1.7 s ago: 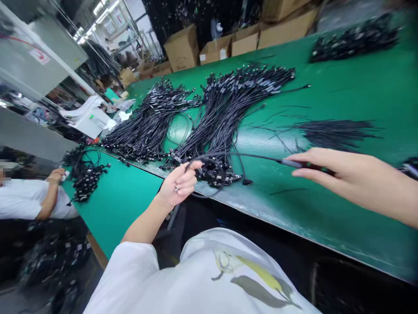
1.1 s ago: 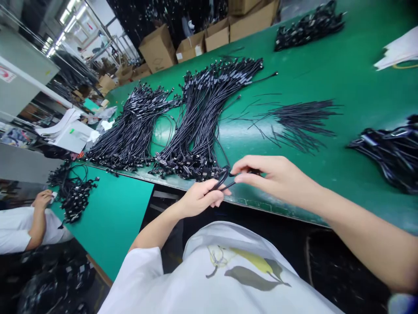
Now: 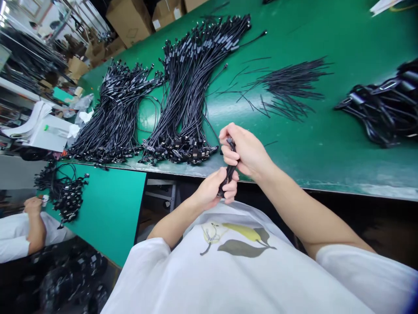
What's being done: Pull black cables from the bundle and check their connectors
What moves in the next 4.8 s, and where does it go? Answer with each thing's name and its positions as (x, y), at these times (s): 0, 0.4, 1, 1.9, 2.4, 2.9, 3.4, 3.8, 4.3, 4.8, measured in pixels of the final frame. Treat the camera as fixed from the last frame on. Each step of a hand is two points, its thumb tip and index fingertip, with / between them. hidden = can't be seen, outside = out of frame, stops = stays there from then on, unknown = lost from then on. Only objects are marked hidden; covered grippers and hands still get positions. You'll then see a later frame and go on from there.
black cable with connectors: (230, 170) (220, 164) (237, 159) (232, 155) (229, 154) (229, 160) (226, 193) (228, 164) (217, 159) (222, 150)
black twist tie: hidden (257, 151) (233, 161) hidden hidden (227, 157) hidden hidden hidden (221, 148)
left hand: (227, 165)/(236, 178) (223, 165)/(221, 178) (240, 161)/(244, 156) (236, 167)/(232, 173) (234, 162)/(236, 166) (222, 172)/(242, 175) (231, 182)/(233, 190) (228, 172)/(234, 157) (211, 148)/(221, 158) (216, 143)/(228, 146)
right hand: (224, 122)/(221, 137) (261, 141)/(262, 138) (239, 167)/(242, 168) unknown

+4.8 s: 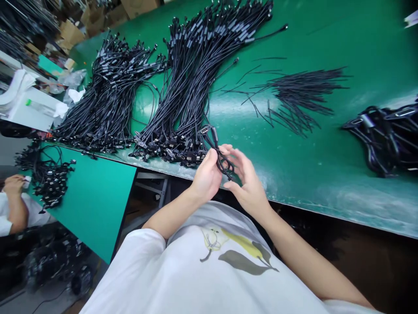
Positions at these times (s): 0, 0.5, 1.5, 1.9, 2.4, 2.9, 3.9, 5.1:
black cable with connectors: (219, 157) (225, 156) (221, 165) (220, 160) (234, 191) (237, 211) (232, 232) (228, 214)
black twist tie: (218, 154) (222, 152) (219, 155) (217, 156) (230, 190) (232, 211) (228, 230) (227, 213)
left hand: (213, 148)/(225, 154) (209, 140)/(230, 140) (214, 141)/(224, 137) (209, 137)/(218, 140) (205, 179)/(206, 182) (216, 209)/(219, 207) (210, 228)/(220, 226) (229, 217)/(233, 226)
right hand: (221, 183)/(231, 151) (233, 186)/(234, 159) (223, 191)/(232, 167) (227, 192)/(235, 168) (275, 218)/(257, 188) (287, 241)/(257, 205) (271, 252)/(258, 231) (248, 214)/(243, 216)

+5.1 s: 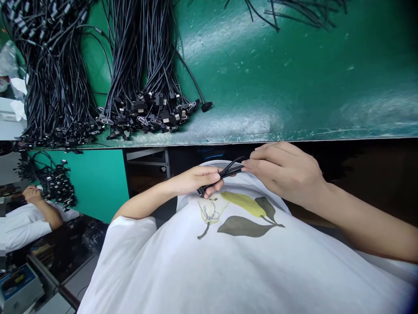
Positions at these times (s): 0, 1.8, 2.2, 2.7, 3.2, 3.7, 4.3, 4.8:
bunch of black cables: (109, 45) (109, 45) (109, 45) (109, 45) (107, 50) (65, 39) (115, 49) (126, 19)
left hand: (223, 177)/(231, 184) (213, 120)/(208, 95) (172, 132)/(135, 103) (139, 111)/(131, 85) (106, 86)/(109, 66) (93, 79)/(108, 91) (116, 62)/(104, 53) (101, 14)/(108, 17)

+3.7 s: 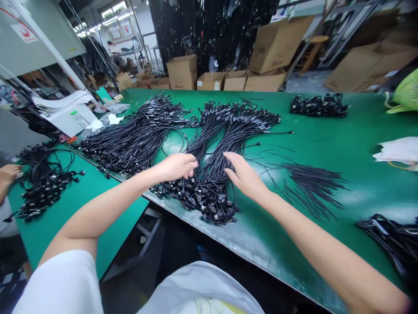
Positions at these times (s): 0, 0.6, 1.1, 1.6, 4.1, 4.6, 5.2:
black cable with connectors: hidden hidden hidden hidden (264, 222) (252, 190) (265, 239)
bunch of black cables: (199, 147) (196, 149) (205, 139) (198, 141) (202, 152) stops
left hand: (195, 165)/(194, 171) (197, 156)/(191, 147) (201, 136)/(202, 137) (194, 135)/(195, 137) (220, 230)/(226, 234) (203, 192)/(213, 184) (267, 260)/(267, 261)
right hand: (222, 170)/(215, 158) (207, 167)/(204, 167) (210, 126)/(211, 128) (204, 108)/(206, 106) (365, 249)/(326, 224) unknown

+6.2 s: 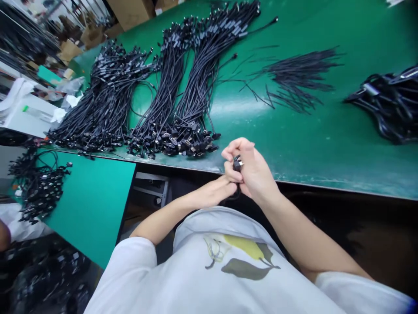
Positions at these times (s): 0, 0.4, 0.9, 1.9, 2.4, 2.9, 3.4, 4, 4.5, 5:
black cable with connectors: (237, 174) (237, 176) (240, 183) (230, 153) (230, 145) (242, 153) (242, 162) (223, 159) (228, 175) (236, 156)
black twist tie: hidden hidden hidden (248, 79) (265, 91) hidden hidden hidden hidden (236, 154)
left hand: (241, 189)/(242, 191) (239, 171)/(245, 185) (245, 184)/(236, 195) (231, 151)/(233, 164) (231, 147)/(236, 154) (229, 164)/(242, 153) (231, 169)/(233, 151) (217, 147)/(235, 144) (226, 154)/(249, 166) (242, 166)/(245, 146)
right hand: (246, 140)/(231, 152) (261, 119)/(233, 146) (242, 184)/(250, 189) (251, 73)/(255, 76) (264, 100)/(265, 103) (237, 171)/(229, 169) (238, 173)/(242, 174) (225, 163)/(231, 171) (232, 175)/(237, 182) (235, 150)/(244, 163)

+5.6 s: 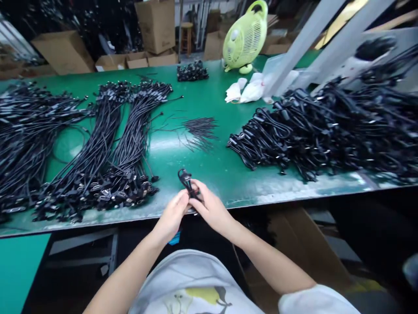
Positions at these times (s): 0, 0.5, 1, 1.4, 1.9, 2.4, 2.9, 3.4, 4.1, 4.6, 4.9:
black cable with connectors: hidden hidden hidden hidden outside (121, 225) (119, 185) (147, 214) (161, 216) (166, 228) (171, 232)
left hand: (191, 194)/(198, 188) (184, 221)/(192, 211) (91, 195)/(85, 183) (62, 201)/(78, 195) outside (79, 227)/(90, 222) (6, 250)/(51, 237) (149, 229)/(161, 225) (162, 224)/(168, 236) (171, 225)/(178, 233) (178, 245)/(185, 236)
right hand: (191, 200)/(189, 181) (233, 168)/(228, 163) (184, 167)/(185, 166) (94, 171)/(96, 169) outside (169, 223)/(173, 210) (194, 170)/(192, 163) (152, 232)/(157, 226) (153, 197)/(156, 196) (159, 184)/(159, 199) (162, 180)/(163, 200)

